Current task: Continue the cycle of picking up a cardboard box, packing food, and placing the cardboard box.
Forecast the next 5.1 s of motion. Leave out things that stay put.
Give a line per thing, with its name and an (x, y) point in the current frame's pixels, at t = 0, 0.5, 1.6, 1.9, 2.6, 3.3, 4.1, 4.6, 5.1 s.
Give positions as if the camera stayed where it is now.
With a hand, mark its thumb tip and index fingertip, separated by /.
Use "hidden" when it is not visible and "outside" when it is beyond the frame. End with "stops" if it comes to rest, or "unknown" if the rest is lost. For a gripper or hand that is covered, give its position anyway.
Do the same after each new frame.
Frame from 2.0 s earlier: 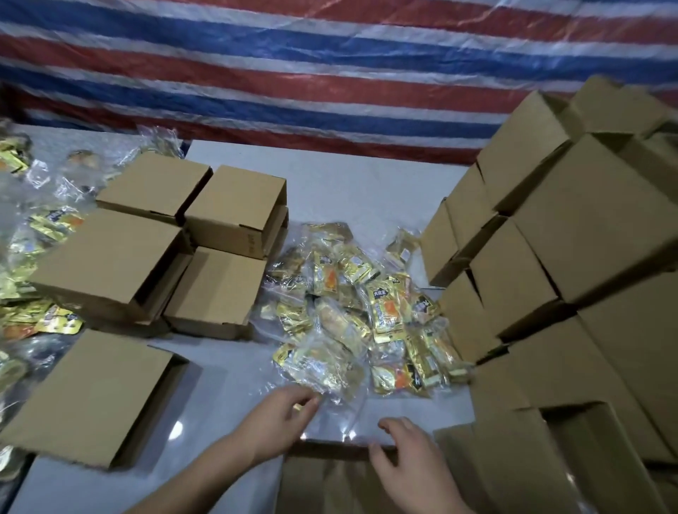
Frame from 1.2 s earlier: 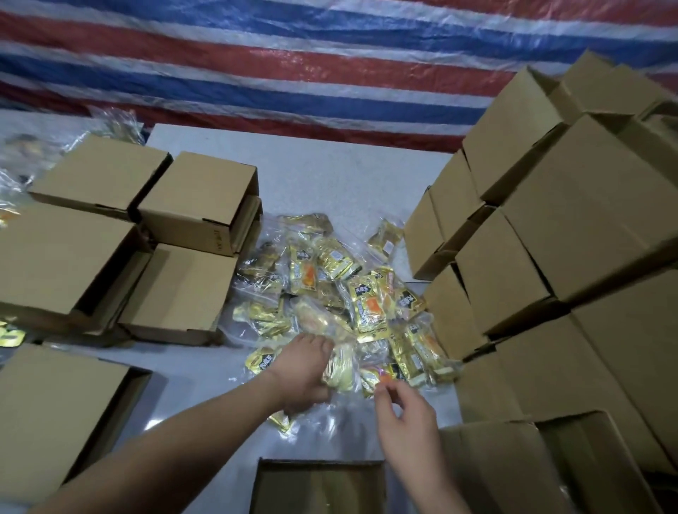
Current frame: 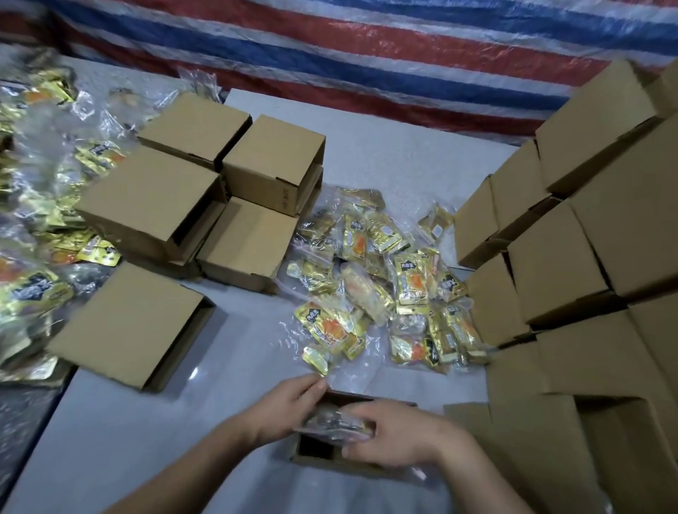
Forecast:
open brown cardboard box: (350, 435) (354, 435) (360, 418) stops
clear bag of gold snack packets: (339, 426) (329, 438) (342, 436) stops
clear bag of gold snack packets: (328, 326) (328, 326) (339, 323) (341, 329) (338, 334) (376, 242) (488, 241) (483, 248) (436, 342)
left hand: (326, 381)/(323, 402) (330, 385)/(324, 405) (315, 352)/(338, 324) (315, 359)/(345, 310) (319, 366)/(321, 323) (359, 290)/(361, 269) (507, 207)/(495, 166) (450, 174)/(465, 196) (365, 318)/(364, 297)
right hand: (342, 448)/(336, 430) (335, 446)/(340, 436) (383, 384)/(378, 394) (385, 383)/(381, 391) (392, 382)/(388, 391) (398, 268)/(391, 242) (435, 262)/(402, 214) (415, 252)/(453, 175) (404, 363)/(396, 317)

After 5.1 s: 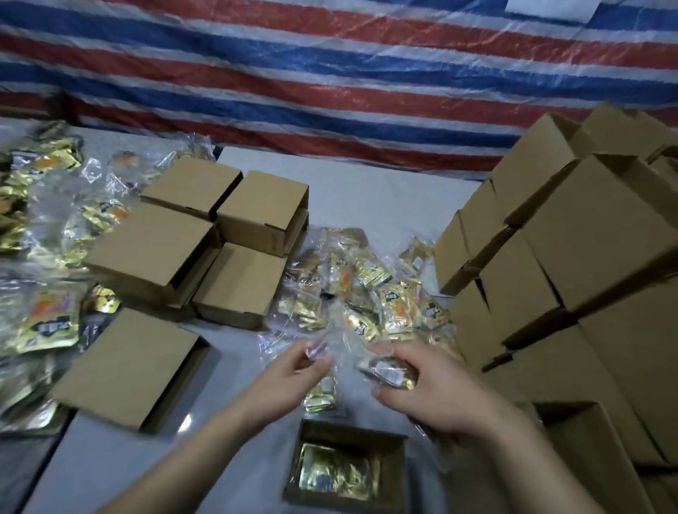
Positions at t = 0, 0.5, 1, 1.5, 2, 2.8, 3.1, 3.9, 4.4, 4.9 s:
open brown cardboard box: (347, 466) (329, 499) (319, 492) (336, 467) (339, 465) (345, 464) (339, 468) (498, 370) outside (674, 496)
clear bag of gold snack packets: (381, 368) (334, 453) (320, 460) (311, 469) (324, 472) (349, 464) (346, 471) (504, 403) outside outside
left hand: (334, 356)/(334, 337) (317, 445)/(317, 441) (312, 445)/(311, 442) (294, 444)/(305, 433) (290, 446)/(306, 436) (327, 410)/(325, 393) (328, 442)/(286, 443) (507, 320)/(473, 282) outside/(628, 356) outside/(653, 414)
right hand: (369, 393)/(360, 353) (332, 468)/(328, 441) (323, 477)/(325, 453) (306, 498)/(306, 481) (310, 475)/(306, 491) (371, 428)/(366, 416) (370, 446)/(366, 434) (549, 327)/(536, 304) outside outside

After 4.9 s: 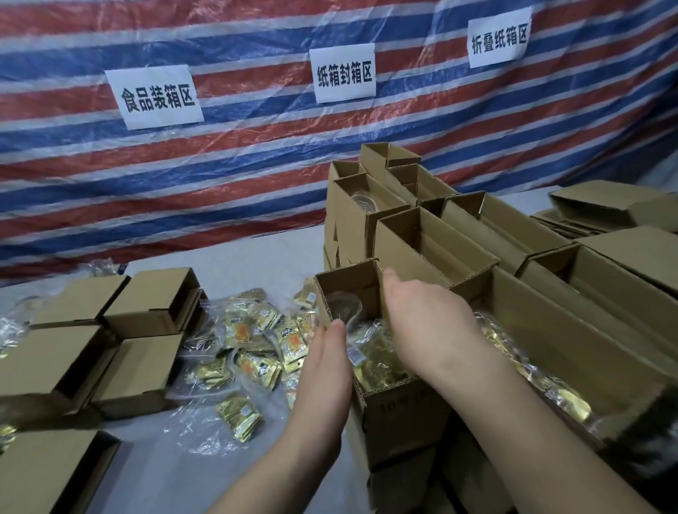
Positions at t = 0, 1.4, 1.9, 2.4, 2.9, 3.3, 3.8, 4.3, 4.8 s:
open brown cardboard box: (381, 360) (361, 383) stops
open brown cardboard box: (48, 371) (48, 371) (48, 371) (32, 368) (41, 367) (91, 309) (186, 385) (199, 440) (207, 427)
left hand: (341, 316)/(346, 312) (256, 355)/(263, 358) (125, 409)/(128, 407) (82, 379)/(48, 358) (22, 384)/(32, 354) (75, 295)/(91, 295) (188, 369)/(190, 371) (207, 422)/(204, 436) (238, 382)/(259, 353)
right hand: (416, 313)/(389, 244) (213, 264)/(227, 263) (194, 362)/(208, 352) (203, 381)/(210, 369) (159, 346)/(165, 333) (114, 280)/(122, 270) (226, 359)/(232, 360) (237, 427)/(243, 424) (242, 392)/(254, 393)

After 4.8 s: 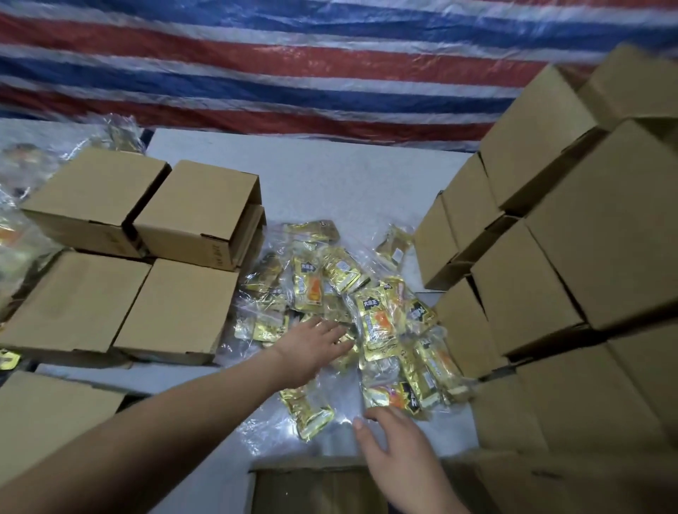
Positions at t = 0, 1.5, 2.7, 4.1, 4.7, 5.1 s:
open brown cardboard box: (318, 488) (318, 488) (321, 508) (327, 483) stops
clear bag of gold snack packets: (334, 341) (360, 325) (312, 505) (322, 485) stops
clear bag of gold snack packets: (377, 319) (377, 319) (377, 319) (377, 319) (387, 305) (423, 300)
left hand: (320, 363)/(352, 333) (356, 282)/(344, 256) (279, 458)/(288, 464) (305, 403)/(307, 405) (364, 324)/(392, 308) (402, 325)/(391, 295)
right hand: (354, 418)/(358, 407) (355, 316)/(352, 292) outside/(306, 477) (343, 418)/(331, 439) (447, 346)/(422, 345) (462, 328)/(450, 326)

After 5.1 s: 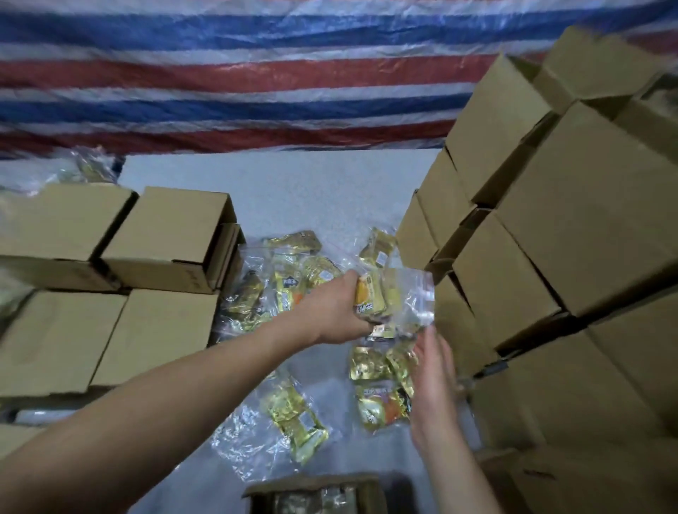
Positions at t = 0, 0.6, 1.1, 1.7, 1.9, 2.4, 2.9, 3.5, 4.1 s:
open brown cardboard box: (315, 496) (315, 496) outside outside outside outside outside (348, 493) (361, 461)
clear bag of gold snack packets: (390, 297) (336, 323) outside outside outside outside outside (347, 494) (365, 459)
clear bag of gold snack packets: (416, 357) (416, 357) (416, 357) (416, 357) (416, 357) (416, 357) (416, 357) (419, 367) (394, 372)
clear bag of gold snack packets: (380, 397) (380, 397) (380, 397) (380, 397) (380, 397) (380, 397) (380, 397) (370, 398) (343, 373)
left hand: (371, 326)/(357, 296) (348, 322)/(335, 265) (254, 500)/(263, 492) (249, 488)/(265, 480) (243, 488)/(258, 480) (245, 488)/(260, 490) (281, 462)/(295, 463) (395, 364)/(410, 330) (369, 405)/(409, 370)
right hand: (429, 322)/(420, 320) (332, 311)/(309, 282) outside outside/(274, 507) outside outside (338, 476)/(329, 444) (397, 479)/(372, 467) (399, 451)/(386, 427)

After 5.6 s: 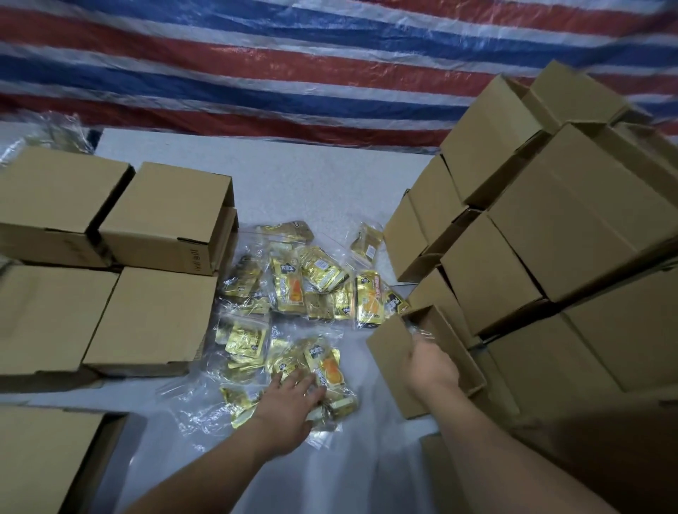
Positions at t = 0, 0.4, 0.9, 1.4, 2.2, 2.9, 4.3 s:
open brown cardboard box: (424, 358) (438, 374) (443, 376) stops
open brown cardboard box: (169, 215) (169, 215) (169, 215) (166, 214) (282, 387) outside (326, 490)
clear bag of gold snack packets: (420, 334) (433, 351) (450, 374) stops
clear bag of gold snack packets: (326, 376) (324, 377) (314, 382) (314, 382) (314, 382) (314, 382) (384, 297)
clear bag of gold snack packets: (291, 382) (289, 383) (287, 398) stops
left hand: (313, 418)/(322, 380) (311, 412)/(322, 380) (233, 325)/(224, 293) (210, 239)/(196, 204) (226, 316)/(240, 321) (273, 452)/(276, 448) (382, 330)/(368, 306)
right hand: (412, 353)/(413, 336) (425, 357)/(434, 353) (345, 318)/(343, 327) (321, 301)/(316, 308) (292, 303)/(292, 312) (326, 436)/(329, 450) (377, 312)/(354, 297)

